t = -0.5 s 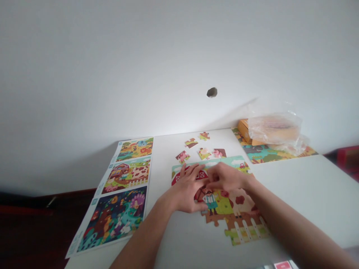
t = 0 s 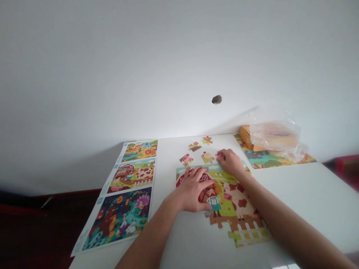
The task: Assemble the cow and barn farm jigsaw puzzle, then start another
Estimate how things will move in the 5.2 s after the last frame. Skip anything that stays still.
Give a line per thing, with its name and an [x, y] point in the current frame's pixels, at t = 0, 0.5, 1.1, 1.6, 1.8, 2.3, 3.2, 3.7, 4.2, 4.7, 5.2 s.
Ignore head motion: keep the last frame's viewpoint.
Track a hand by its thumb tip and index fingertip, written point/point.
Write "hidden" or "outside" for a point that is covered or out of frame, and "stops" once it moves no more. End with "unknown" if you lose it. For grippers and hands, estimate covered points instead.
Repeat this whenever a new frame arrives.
pink and dark brown pig corner piece: [220, 157] [216, 151] [219, 167] [207, 170] [201, 165] [176, 169] hidden hidden hidden hidden hidden
green puzzle piece with cream chicken: [208, 158] [208, 158] [208, 158] [208, 158] [208, 158] [208, 158] [208, 158] [205, 152] [203, 172] [206, 176] [191, 189]
left hand: [212, 214]/[216, 183] [212, 204]/[214, 175] [206, 190]/[207, 168] [202, 176]/[206, 166] [192, 166]/[197, 163] [171, 164]/[176, 164] [178, 171]/[184, 167] stops
right hand: [220, 157]/[220, 153] [215, 150]/[215, 143] [220, 168]/[219, 160] [209, 172]/[211, 173] [207, 174]/[208, 176] [208, 178]/[207, 180] [208, 177]/[208, 178] [201, 152]/[211, 149] [206, 168]/[205, 166] [208, 184]/[202, 175] [193, 199]/[192, 188]

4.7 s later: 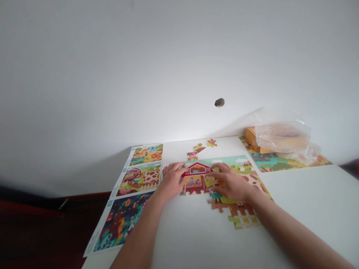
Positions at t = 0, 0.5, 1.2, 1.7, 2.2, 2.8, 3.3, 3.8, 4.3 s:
green puzzle piece with cream chicken: [210, 180] [196, 193] [189, 204] stops
left hand: [184, 176]/[190, 171] [184, 176]/[191, 173] [187, 181]/[193, 184] [189, 188]/[194, 183] [187, 190]/[194, 182] [184, 195]/[194, 176] stops
right hand: [214, 188]/[208, 178] [199, 203]/[198, 192] [197, 212]/[192, 207] [200, 210]/[193, 203] [209, 210]/[193, 208] [209, 210]/[193, 205] [207, 206]/[191, 196] [208, 208]/[193, 205] [215, 180]/[210, 180]

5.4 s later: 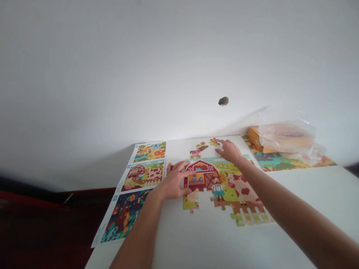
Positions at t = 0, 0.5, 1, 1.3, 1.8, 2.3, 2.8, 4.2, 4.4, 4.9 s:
green and orange knobbed puzzle piece: [214, 142] [218, 144] [217, 173] [213, 181] [205, 195] [206, 202] stops
left hand: [188, 193]/[196, 175] [189, 193]/[197, 174] [187, 184]/[193, 170] [188, 184]/[193, 172] [189, 184]/[194, 172] [189, 184]/[194, 171] [190, 184]/[195, 172] [200, 201]/[206, 177] [200, 201]/[206, 178] [173, 170]/[177, 161]
right hand: [217, 150]/[219, 143] [214, 146]/[221, 143] [216, 183]/[218, 171] [217, 186]/[215, 179] [211, 201]/[209, 196] [211, 209]/[210, 202] [212, 205]/[208, 201] [218, 198]/[205, 194] [223, 198]/[209, 198] [220, 199]/[209, 197]

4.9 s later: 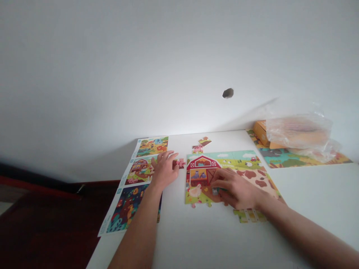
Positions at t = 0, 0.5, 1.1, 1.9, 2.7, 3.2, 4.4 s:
pink and dark brown pig corner piece: [179, 164] [179, 165] [196, 176] [198, 196] [193, 214] stops
left hand: [175, 165]/[178, 156] [181, 167]/[178, 160] [195, 172]/[196, 172] [201, 187]/[205, 186] [195, 182]/[204, 175] [197, 184]/[203, 176] [196, 177]/[202, 174]
right hand: [222, 195]/[211, 192] [221, 193]/[210, 181] [221, 192]/[205, 180] [213, 207]/[202, 197] [219, 241]/[201, 223] [215, 230]/[199, 214] [199, 153]/[195, 146]

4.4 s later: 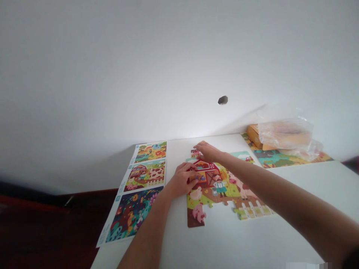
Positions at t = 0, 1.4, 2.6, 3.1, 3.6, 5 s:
pink pig puzzle piece with green strip: [196, 153] [211, 210] [211, 215] [212, 215] [220, 209] [215, 215]
left hand: [196, 180]/[202, 177] [197, 183]/[203, 176] [197, 183]/[203, 176] [198, 184]/[203, 176] [198, 184]/[203, 176] [199, 188]/[205, 176]
right hand: [198, 157]/[194, 149] [217, 222]/[209, 207] [218, 226]/[211, 213] [217, 229]/[206, 208] [216, 218]/[214, 209] [217, 228]/[212, 208]

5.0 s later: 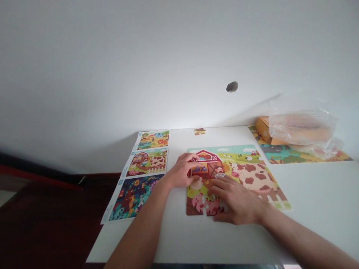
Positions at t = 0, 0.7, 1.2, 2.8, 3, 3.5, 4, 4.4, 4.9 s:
brown and green striped edge piece: [200, 132] [200, 132] [200, 132] hidden [223, 136] [223, 141] [224, 148] [221, 169] [234, 175]
left hand: [199, 179]/[206, 168] [199, 196]/[208, 171] [198, 195]/[208, 172] [199, 181]/[206, 170] [198, 182]/[206, 170] [200, 181]/[206, 169] stops
right hand: [214, 219]/[211, 199] [210, 216]/[206, 199] [213, 206]/[210, 206] unknown

